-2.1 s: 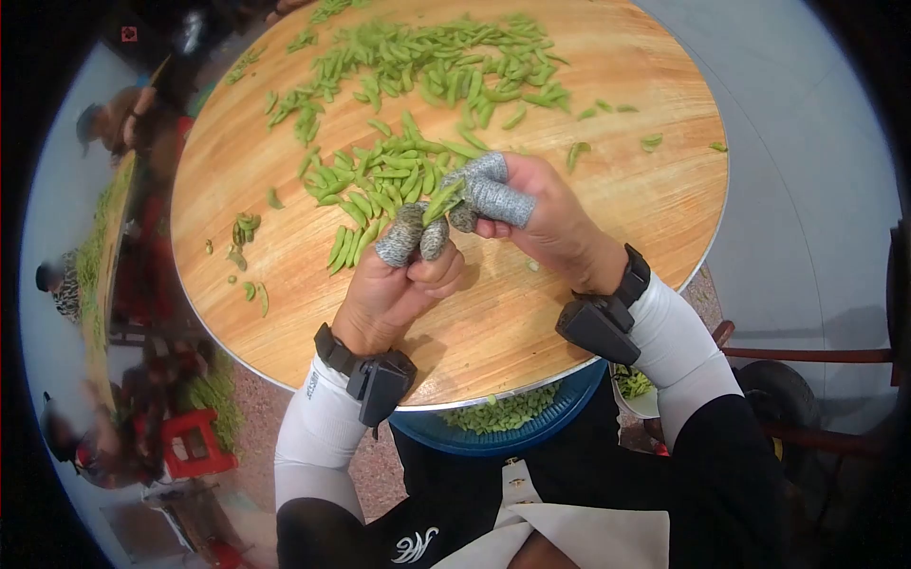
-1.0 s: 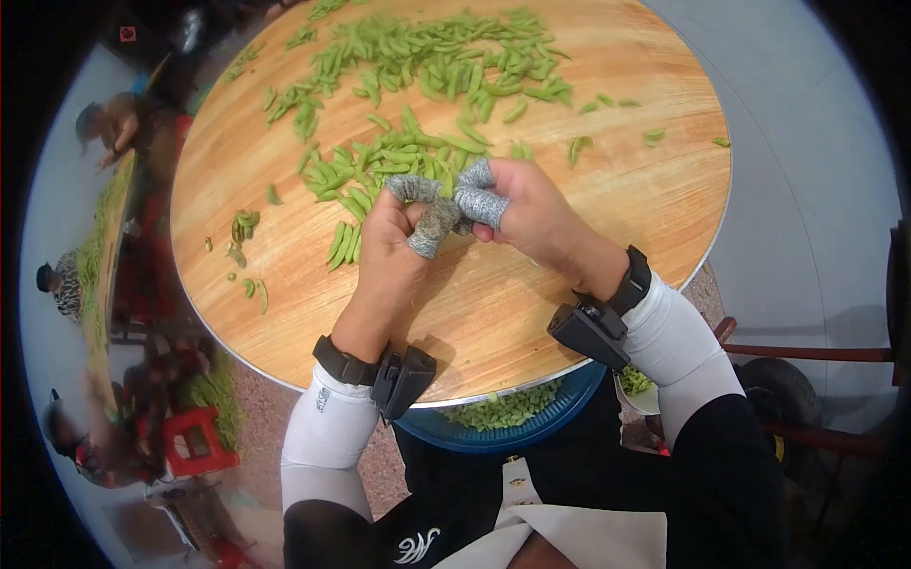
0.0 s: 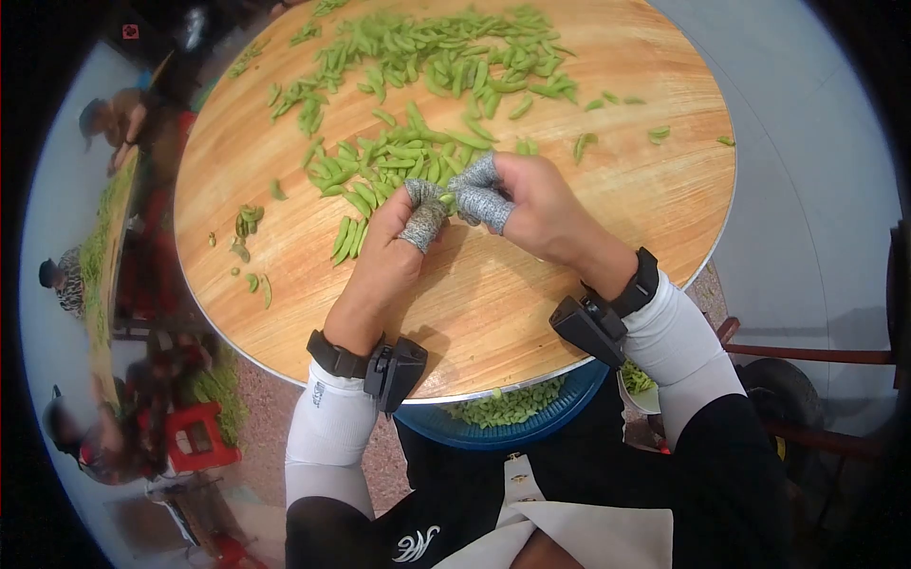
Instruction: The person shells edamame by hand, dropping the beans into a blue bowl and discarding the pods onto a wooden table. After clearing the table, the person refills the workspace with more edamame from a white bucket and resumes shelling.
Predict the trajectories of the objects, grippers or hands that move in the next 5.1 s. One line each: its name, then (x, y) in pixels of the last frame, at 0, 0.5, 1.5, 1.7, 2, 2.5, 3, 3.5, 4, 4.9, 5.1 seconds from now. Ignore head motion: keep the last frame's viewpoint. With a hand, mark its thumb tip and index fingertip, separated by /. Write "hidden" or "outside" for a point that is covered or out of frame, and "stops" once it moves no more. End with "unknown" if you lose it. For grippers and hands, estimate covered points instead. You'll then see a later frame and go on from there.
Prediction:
green edamame pod: (447, 199) (442, 211) (453, 198) (445, 203) (441, 210) (474, 246) (439, 220) (438, 221) (504, 137) hidden hidden
green edamame pod: hidden hidden hidden hidden hidden hidden hidden hidden hidden (423, 151) (446, 163)
left hand: (439, 207)/(447, 200) (440, 214)/(453, 206) (429, 199)/(427, 178) (447, 210)/(444, 190) (447, 217)/(446, 199) (459, 238)/(464, 215) (428, 221)/(422, 202) (441, 226)/(439, 205) (448, 278)/(443, 259) (435, 184)/(434, 174) (443, 199)/(438, 179)
right hand: (466, 202)/(473, 202) (464, 208)/(468, 206) (471, 179)/(476, 189) (463, 200)/(470, 204) (462, 212)/(469, 209) (523, 114)/(516, 122) (458, 229)/(453, 206) (457, 232)/(457, 217) (535, 119)/(513, 121) (498, 141)/(491, 149) (478, 170)/(475, 180)

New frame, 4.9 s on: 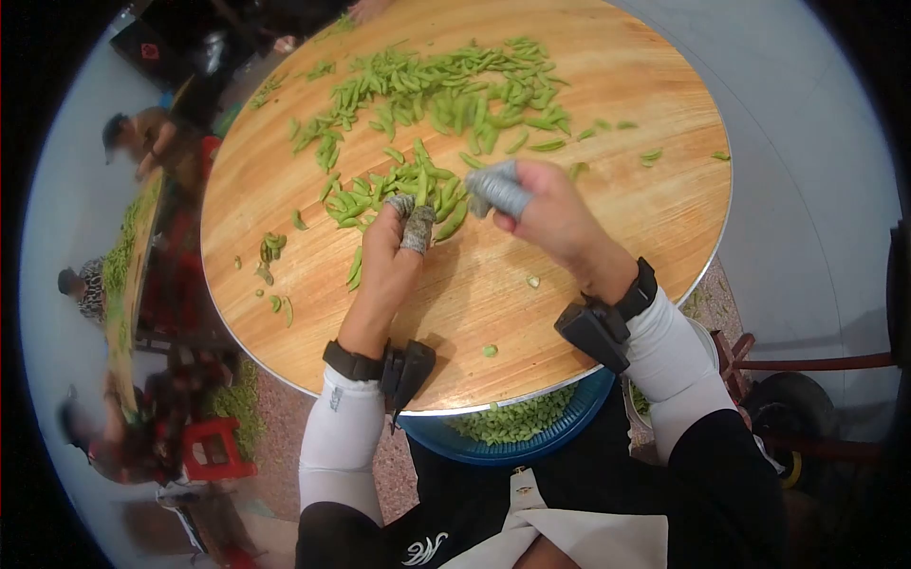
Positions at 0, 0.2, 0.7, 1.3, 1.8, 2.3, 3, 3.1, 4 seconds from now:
green edamame pod: (423, 189) (442, 201) (450, 208) (443, 209) (437, 222) (451, 220) (448, 219) (446, 225) hidden
left hand: (435, 219)/(434, 209) (441, 232)/(436, 214) (437, 254)/(432, 233) (418, 228)/(436, 238) (423, 226)/(435, 232) (441, 231)/(447, 233) (435, 229)/(436, 211) (446, 236)/(449, 220) (472, 332)/(474, 304)
right hand: (484, 179)/(479, 187) (468, 206)/(466, 215) (463, 215)/(465, 225) (462, 212)/(461, 220) (457, 223)/(455, 228) (465, 209)/(461, 211) (462, 211)/(461, 211) (459, 219)/(459, 219) (589, 119)/(575, 116)

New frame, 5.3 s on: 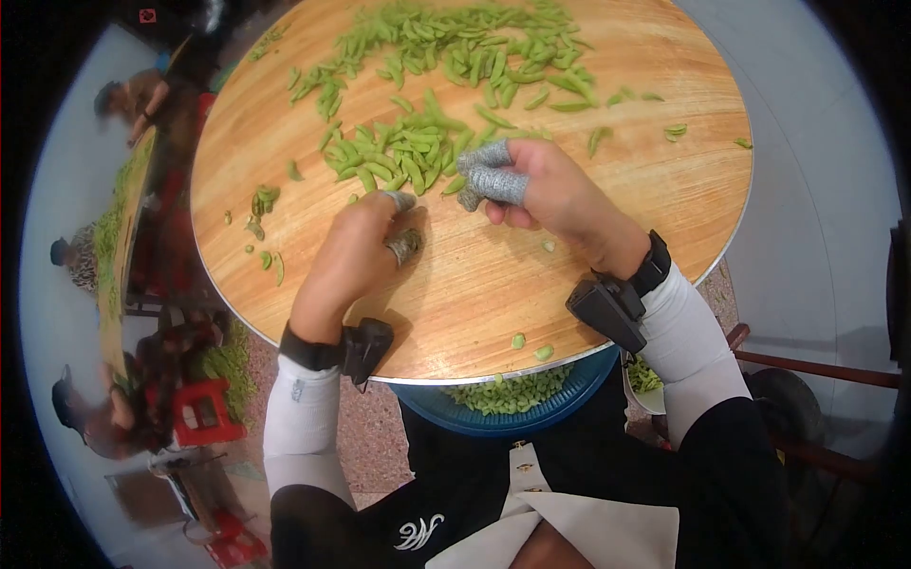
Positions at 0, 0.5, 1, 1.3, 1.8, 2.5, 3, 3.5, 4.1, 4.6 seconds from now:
green edamame pod: hidden (432, 158) (463, 157) (465, 156) (474, 161) (459, 164) (470, 163) (466, 171) (456, 183) (489, 131)
left hand: (405, 231)/(405, 207) (402, 146)/(401, 140) (446, 182)/(451, 182) (450, 182)/(449, 178) (462, 190)/(458, 187) (428, 156)/(465, 190) (473, 180)/(469, 174) (453, 168)/(460, 182) (458, 197)/(467, 192) (435, 215)/(440, 196)
right hand: (474, 177)/(469, 177) (464, 197)/(447, 137) (484, 157)/(476, 168) (490, 155)/(483, 168) (491, 158)/(490, 168) (488, 161)/(478, 160) (480, 179)/(479, 183) (484, 189)/(485, 183) (491, 196)/(490, 186) (514, 128)/(501, 120)

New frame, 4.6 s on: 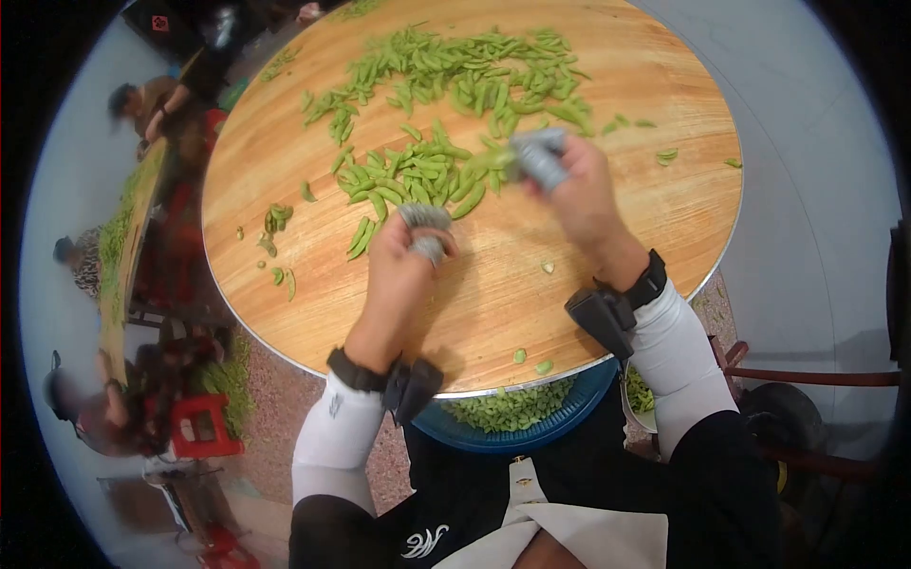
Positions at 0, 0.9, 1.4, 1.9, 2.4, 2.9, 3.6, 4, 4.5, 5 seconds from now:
green edamame pod: hidden (421, 193) (460, 200) (464, 199) (468, 199) (464, 198) (459, 214) (463, 196) (470, 203) (457, 213)
left hand: (444, 237)/(448, 219) (417, 210)/(422, 204) (451, 211)/(456, 209) (457, 212)/(458, 211) (476, 226)/(467, 213) (437, 203)/(460, 229) (436, 201)/(455, 213) (474, 214)/(472, 204) (461, 218)/(459, 208) (468, 215)/(469, 199)
right hand: (516, 158)/(505, 150) (484, 195)/(474, 196) (480, 202)/(477, 210) (478, 205)/(476, 212) (486, 194)/(486, 203) (482, 201)/(480, 208) (480, 211)/(477, 215) (482, 202)/(481, 212) (488, 206)/(487, 212) (479, 220)/(486, 217)

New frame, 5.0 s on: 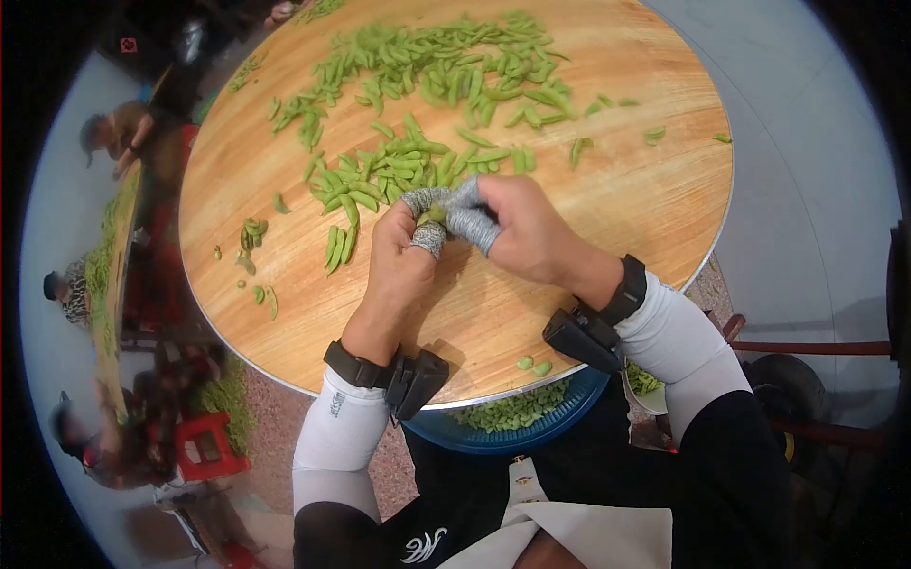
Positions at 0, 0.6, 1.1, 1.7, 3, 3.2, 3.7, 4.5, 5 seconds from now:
green edamame pod: (436, 215) (463, 174) (445, 196) (445, 201) (439, 224) (438, 217) (439, 218) hidden hidden
left hand: (448, 216)/(448, 198) (446, 246)/(457, 227) (440, 209)/(440, 198) (437, 221)/(443, 215) (425, 228)/(437, 231) (448, 216)/(442, 202) (440, 226)/(448, 218) (567, 290)/(572, 248) (598, 405)/(613, 373)
right hand: (460, 221)/(467, 216) (491, 162)/(487, 167) (458, 208)/(462, 219) (466, 201)/(464, 213) (458, 217)/(460, 220) (463, 208)/(466, 211) (460, 225)/(461, 222) (645, 80)/(638, 80) (633, 86)/(626, 83)

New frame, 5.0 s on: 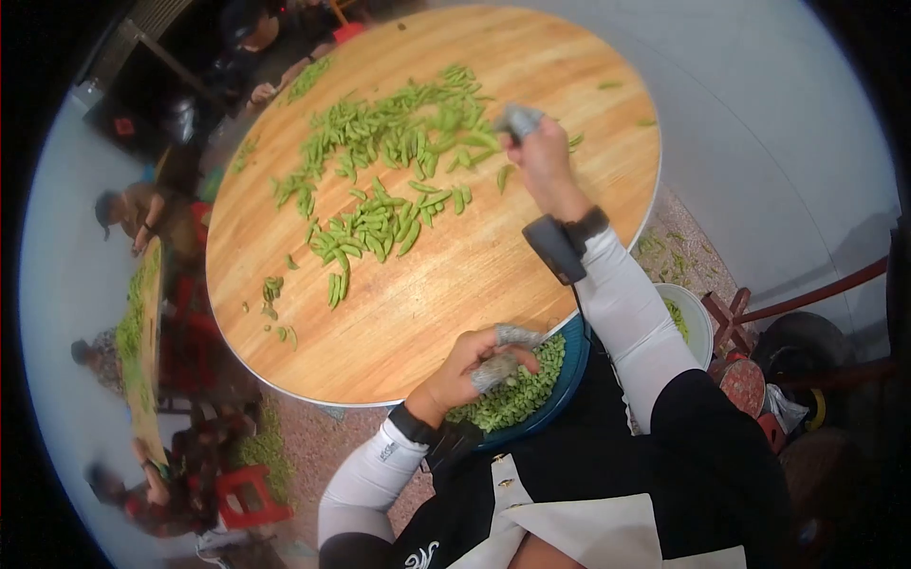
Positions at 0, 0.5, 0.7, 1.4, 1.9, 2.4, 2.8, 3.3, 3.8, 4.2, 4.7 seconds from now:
left hand: (518, 364)/(536, 341) (440, 318)/(481, 314) (453, 326)/(483, 322) (490, 350)/(517, 337) (498, 419)/(502, 406) (504, 393)/(507, 386) (508, 391)/(512, 381) (391, 447)/(377, 435) (412, 443)/(406, 434) (431, 434)/(431, 423) (436, 401)/(437, 389)
right hand: (511, 115)/(506, 115) (593, 136)/(592, 131) (592, 170)/(599, 169) (567, 199)/(573, 193) (567, 195)/(570, 188) (564, 194)/(565, 193) (566, 195)/(565, 194) (562, 195)/(563, 195) (573, 192)/(565, 183) stops

